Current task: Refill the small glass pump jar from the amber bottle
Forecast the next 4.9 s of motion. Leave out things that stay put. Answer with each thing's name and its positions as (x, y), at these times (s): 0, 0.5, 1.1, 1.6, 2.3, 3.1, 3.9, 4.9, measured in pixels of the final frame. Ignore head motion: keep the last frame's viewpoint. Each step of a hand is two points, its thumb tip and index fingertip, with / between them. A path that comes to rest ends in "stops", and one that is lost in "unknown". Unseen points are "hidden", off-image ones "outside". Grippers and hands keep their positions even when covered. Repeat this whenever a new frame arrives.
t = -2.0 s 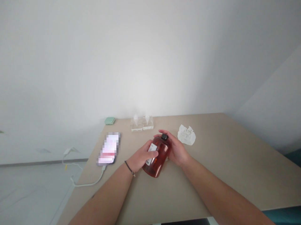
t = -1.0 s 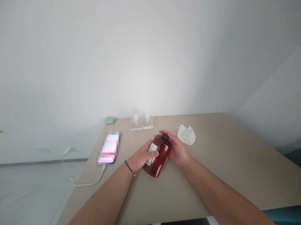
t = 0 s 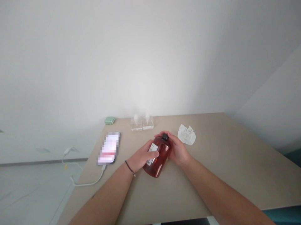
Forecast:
amber bottle with black cap: (157, 156) (157, 156) (157, 156) (156, 163) (159, 164) (155, 145) (168, 122) (150, 128)
left hand: (161, 152)/(161, 145) (161, 153)/(161, 144) (161, 153)/(160, 145) (158, 157)/(162, 151) (164, 165)/(163, 153) (157, 148)/(152, 133) (155, 144)/(153, 139) (153, 140)/(145, 131)
right hand: (166, 133)/(162, 133) (166, 133)/(161, 135) (166, 134)/(161, 135) (163, 140)/(165, 145) (164, 140)/(174, 148) (158, 149)/(159, 129) (164, 125)/(176, 114) (160, 133)/(161, 125)

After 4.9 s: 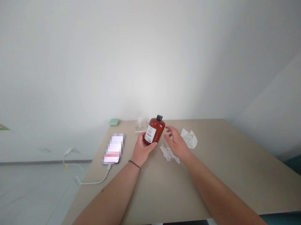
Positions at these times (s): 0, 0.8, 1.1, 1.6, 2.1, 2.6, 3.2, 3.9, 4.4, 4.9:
amber bottle with black cap: (154, 131) (163, 142) (166, 143) (168, 149) (164, 151) (158, 147) (163, 148) (169, 164) (169, 151) (177, 150)
twisted white tissue: (169, 154) (175, 132) (179, 131) (183, 147) (175, 140) (162, 140) (156, 148) (165, 149) (175, 136) (164, 138)
left hand: (156, 142)/(148, 133) (162, 150)/(160, 141) (167, 155)/(161, 140) (161, 155)/(164, 145) (153, 143)/(156, 144) (153, 144)/(151, 142) (160, 148)/(157, 143) (155, 159)/(155, 145) (148, 146)/(154, 141) (175, 163)/(159, 141)
right hand: (163, 136)/(164, 128) (175, 134)/(169, 128) (184, 132)/(180, 125) (180, 132)/(170, 131) (173, 137)/(164, 138) (166, 138)/(159, 133) (152, 151)/(149, 140) (167, 150)/(155, 144) (187, 136)/(171, 136) (172, 140)/(159, 138)

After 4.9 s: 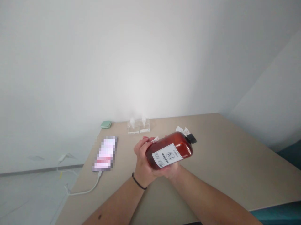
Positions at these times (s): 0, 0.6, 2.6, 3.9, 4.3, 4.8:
amber bottle with black cap: (170, 151) (162, 142) (149, 141) (142, 140) (148, 132) (164, 120)
twisted white tissue: (156, 139) hidden hidden (161, 156) stops
left hand: (168, 164)/(151, 142) (158, 152)/(152, 138) (148, 148)/(144, 139) (149, 148)/(127, 132) (143, 141)/(135, 131) (154, 146)/(147, 136)
right hand: (164, 140)/(151, 138) (180, 126)/(172, 128) (141, 167)/(133, 152) (155, 142)/(155, 148) (153, 142)/(152, 130) (163, 123)/(169, 116)

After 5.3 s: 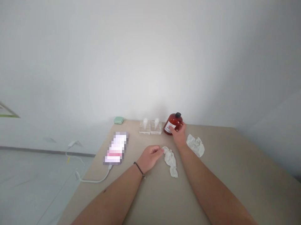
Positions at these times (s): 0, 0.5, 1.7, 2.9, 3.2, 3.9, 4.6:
left hand: (165, 149)/(156, 156) (166, 151)/(157, 157) (140, 182)/(140, 184) (115, 167)/(113, 154) stops

